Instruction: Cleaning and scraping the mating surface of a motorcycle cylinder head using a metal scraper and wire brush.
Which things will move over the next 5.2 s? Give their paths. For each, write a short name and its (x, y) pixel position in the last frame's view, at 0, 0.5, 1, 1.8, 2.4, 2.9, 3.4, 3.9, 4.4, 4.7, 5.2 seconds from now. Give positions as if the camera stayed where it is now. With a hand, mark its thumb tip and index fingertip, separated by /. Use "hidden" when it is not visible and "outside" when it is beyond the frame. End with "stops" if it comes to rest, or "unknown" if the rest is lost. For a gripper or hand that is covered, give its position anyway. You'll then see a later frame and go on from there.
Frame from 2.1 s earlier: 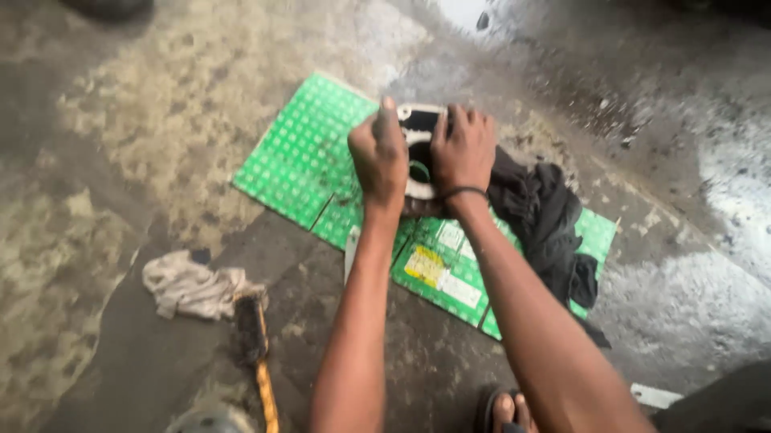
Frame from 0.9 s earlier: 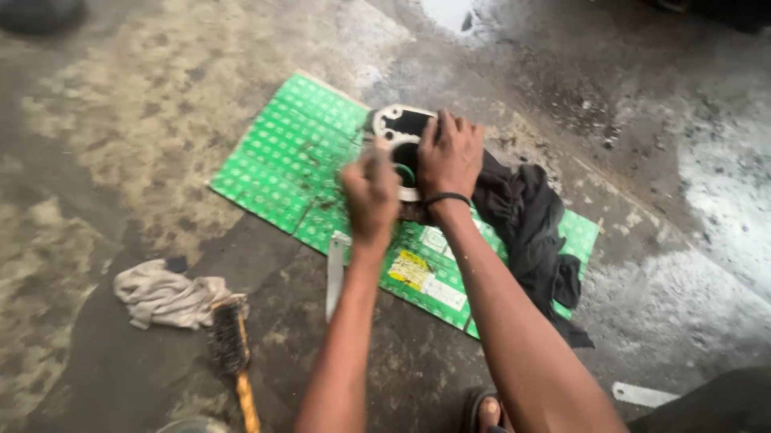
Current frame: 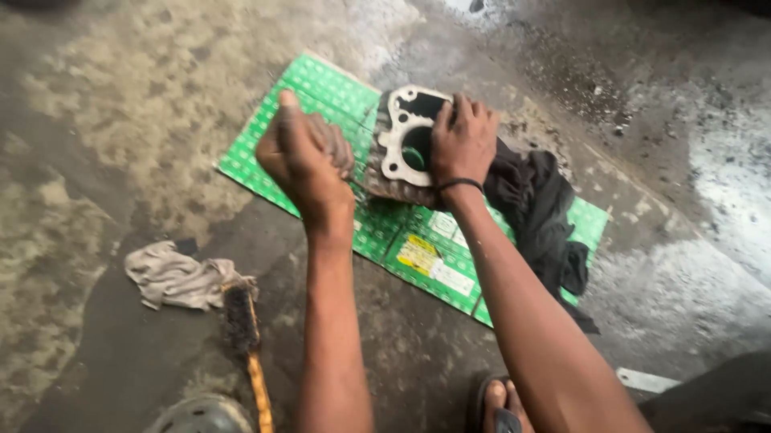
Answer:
finned metal motorcycle cylinder block: (416, 144) (413, 143) (421, 146) (410, 142) (415, 136) (412, 136) (409, 136) (405, 139) (404, 136) (405, 130) (406, 136)
dark-handled metal scraper: (316, 142) hidden hidden hidden (342, 135) (354, 189) (382, 197) (355, 203) (392, 212) (413, 217) (440, 229)
left hand: (291, 101)/(324, 156) (294, 95)/(331, 140) (329, 133)/(354, 166) (313, 143)/(349, 175) (337, 116)/(363, 150) (366, 167)/(357, 175) (391, 198)/(377, 208) (359, 204)/(350, 208) (438, 231)/(432, 234) (407, 212)/(395, 222) (440, 222)/(433, 236)

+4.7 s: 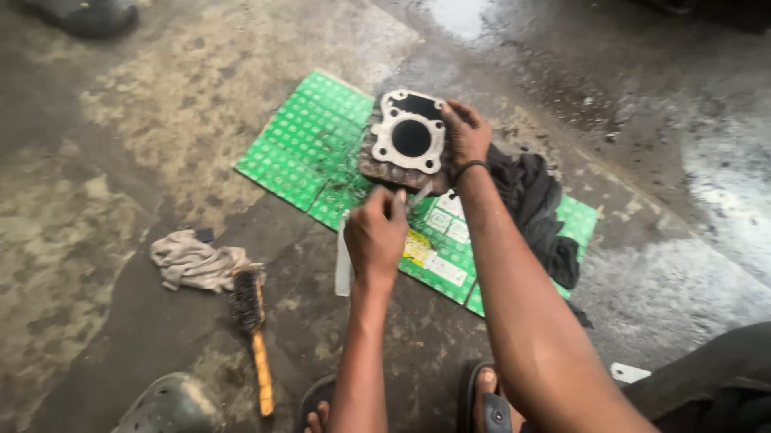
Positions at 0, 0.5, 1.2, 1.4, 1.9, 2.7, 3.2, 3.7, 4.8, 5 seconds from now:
dark-handled metal scraper: (407, 204) (432, 216) (408, 201) (369, 191) (323, 183) (316, 70) (347, 97) (315, 83) (278, 114) (343, 136)
left hand: (402, 200)/(392, 210) (431, 209)/(427, 223) (414, 200)/(402, 212) (382, 195)/(371, 194) (305, 155)/(302, 156) (327, 39)/(342, 70) (340, 64)/(352, 89) (314, 70)/(332, 92) (235, 76)/(269, 106) (332, 110)/(346, 131)
right hand: (440, 111)/(444, 105) (444, 110)/(442, 111) (443, 117)/(441, 113) (457, 135)/(458, 135) (456, 155)/(471, 150) (381, 119)/(402, 108) (380, 117)/(400, 108) (385, 113)/(404, 109) (391, 112)/(407, 107) (392, 112)/(406, 105)

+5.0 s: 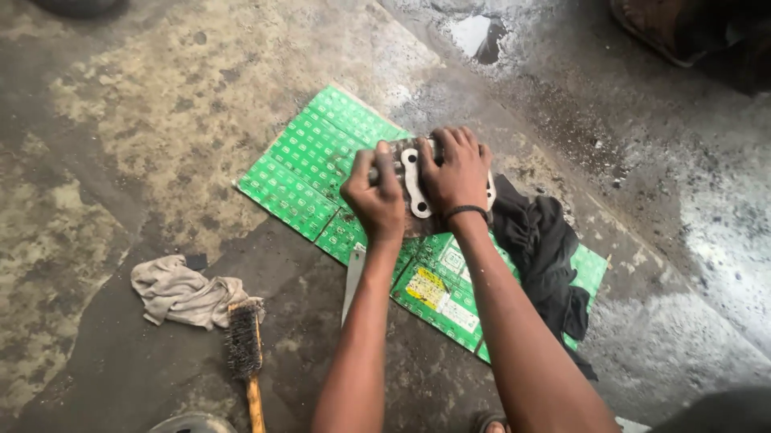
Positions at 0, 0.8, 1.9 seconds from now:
dark-handled metal scraper: (377, 176) (368, 163) (342, 163)
left hand: (369, 145)/(379, 169) (379, 147)/(374, 131) (357, 138)/(364, 170)

